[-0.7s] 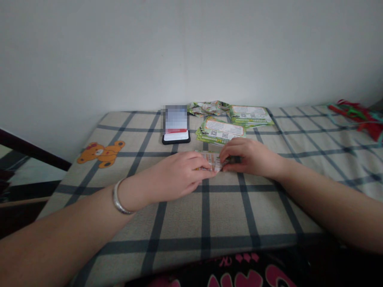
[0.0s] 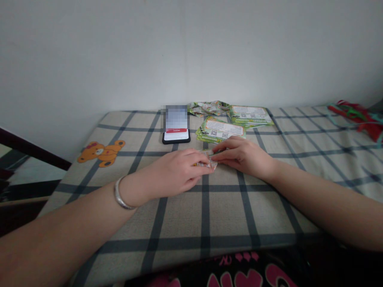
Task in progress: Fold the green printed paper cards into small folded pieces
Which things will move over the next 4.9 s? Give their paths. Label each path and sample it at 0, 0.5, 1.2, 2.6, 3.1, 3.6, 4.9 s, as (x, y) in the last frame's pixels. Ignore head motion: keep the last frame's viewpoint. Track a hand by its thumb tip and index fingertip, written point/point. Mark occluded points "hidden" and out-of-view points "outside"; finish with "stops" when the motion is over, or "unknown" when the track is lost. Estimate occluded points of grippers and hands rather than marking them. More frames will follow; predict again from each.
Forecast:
left hand: (200, 177)/(213, 172) (200, 176)/(214, 172) (195, 169)/(210, 171) (198, 178)/(210, 169) stops
right hand: (219, 162)/(212, 161) (218, 161)/(210, 160) (216, 160)/(215, 158) (216, 160)/(211, 159) (216, 161)/(211, 160) (216, 170)/(212, 168) (221, 165)/(217, 165)

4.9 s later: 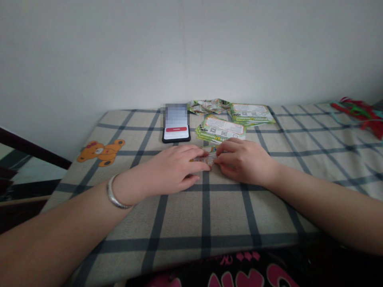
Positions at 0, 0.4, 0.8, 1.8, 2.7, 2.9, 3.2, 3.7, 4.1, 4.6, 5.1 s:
left hand: (198, 176)/(207, 170) (198, 176)/(208, 170) (198, 175)/(210, 170) (197, 177)/(209, 172) (198, 167)/(210, 167) (201, 169)/(208, 165) (204, 171)/(201, 167) (202, 164)/(198, 165) (195, 162)/(198, 163) (190, 162)/(195, 164) (199, 171)/(197, 167)
right hand: (221, 164)/(218, 165) (223, 160)/(220, 163) (226, 156)/(225, 158) (226, 152)/(225, 150) (223, 154)/(220, 153) (223, 157)/(221, 156) (220, 163)/(219, 162) (219, 166)/(219, 163) (219, 163)/(217, 158) (221, 165)/(212, 155) (221, 171)/(210, 160)

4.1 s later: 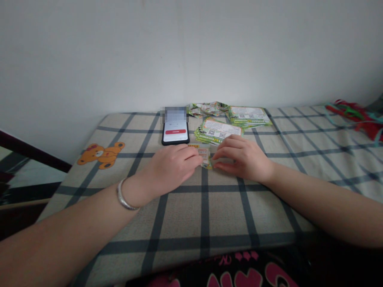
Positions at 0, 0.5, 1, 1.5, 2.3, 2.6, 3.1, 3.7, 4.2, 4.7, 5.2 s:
left hand: (194, 164)/(197, 165) (189, 164)/(193, 165) (198, 173)/(195, 168) (196, 166)/(194, 166) (195, 156)/(196, 152) (198, 159)/(201, 148) (199, 167)/(208, 167) (197, 171)/(207, 168) (195, 169)/(205, 166) (197, 171)/(208, 171) (198, 171)/(208, 172)
right hand: (216, 164)/(215, 160) (218, 167)/(210, 157) (219, 173)/(208, 162) (218, 165)/(210, 163) (220, 154)/(221, 148) (218, 155)/(221, 149) (220, 155)/(220, 149) (226, 156)/(216, 155) (224, 162)/(214, 159) (220, 162)/(216, 164) (215, 158)/(216, 161)

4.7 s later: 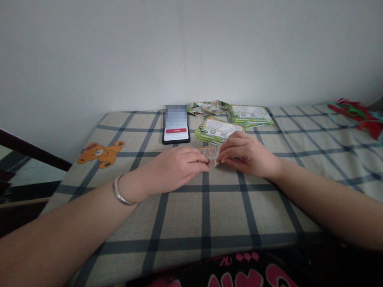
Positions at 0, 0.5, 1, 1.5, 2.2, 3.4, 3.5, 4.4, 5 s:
right hand: (222, 161)/(218, 163) (217, 157)/(217, 160) (214, 158)/(214, 162) (213, 159)/(213, 160) (215, 158)/(219, 156) (217, 161)/(210, 158) (216, 160)/(211, 158) (219, 157)/(213, 157) (217, 169)/(211, 168)

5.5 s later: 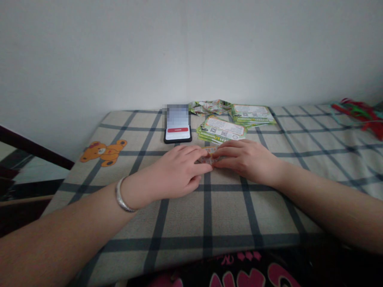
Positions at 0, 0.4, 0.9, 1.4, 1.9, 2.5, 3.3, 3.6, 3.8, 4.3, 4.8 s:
right hand: (223, 168)/(212, 168) (229, 160)/(215, 163) (224, 156)/(215, 156) (223, 154)/(214, 156) (223, 165)/(215, 163) (225, 162)/(216, 162) (232, 154)/(223, 156) (235, 150)/(226, 152) (235, 149)/(226, 152) (233, 151)/(226, 153) (230, 152)/(223, 151)

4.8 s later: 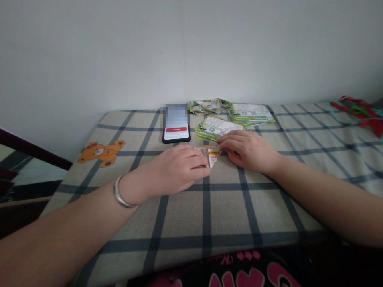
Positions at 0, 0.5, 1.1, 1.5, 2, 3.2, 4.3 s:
folded paper card with orange print: (210, 155) (210, 154) (207, 156) (209, 162) (210, 170) (206, 162) (206, 159)
left hand: (197, 174)/(209, 173) (200, 173)/(209, 171) (195, 160)/(200, 157) (195, 162)/(204, 162) (197, 167)/(206, 170) (200, 175)/(206, 168) (201, 167)/(199, 167)
right hand: (228, 151)/(220, 150) (225, 153)/(215, 144) (223, 163)/(213, 160) (225, 159)/(215, 150) (220, 168)/(210, 162) (213, 172)/(213, 170) (215, 166)/(214, 165)

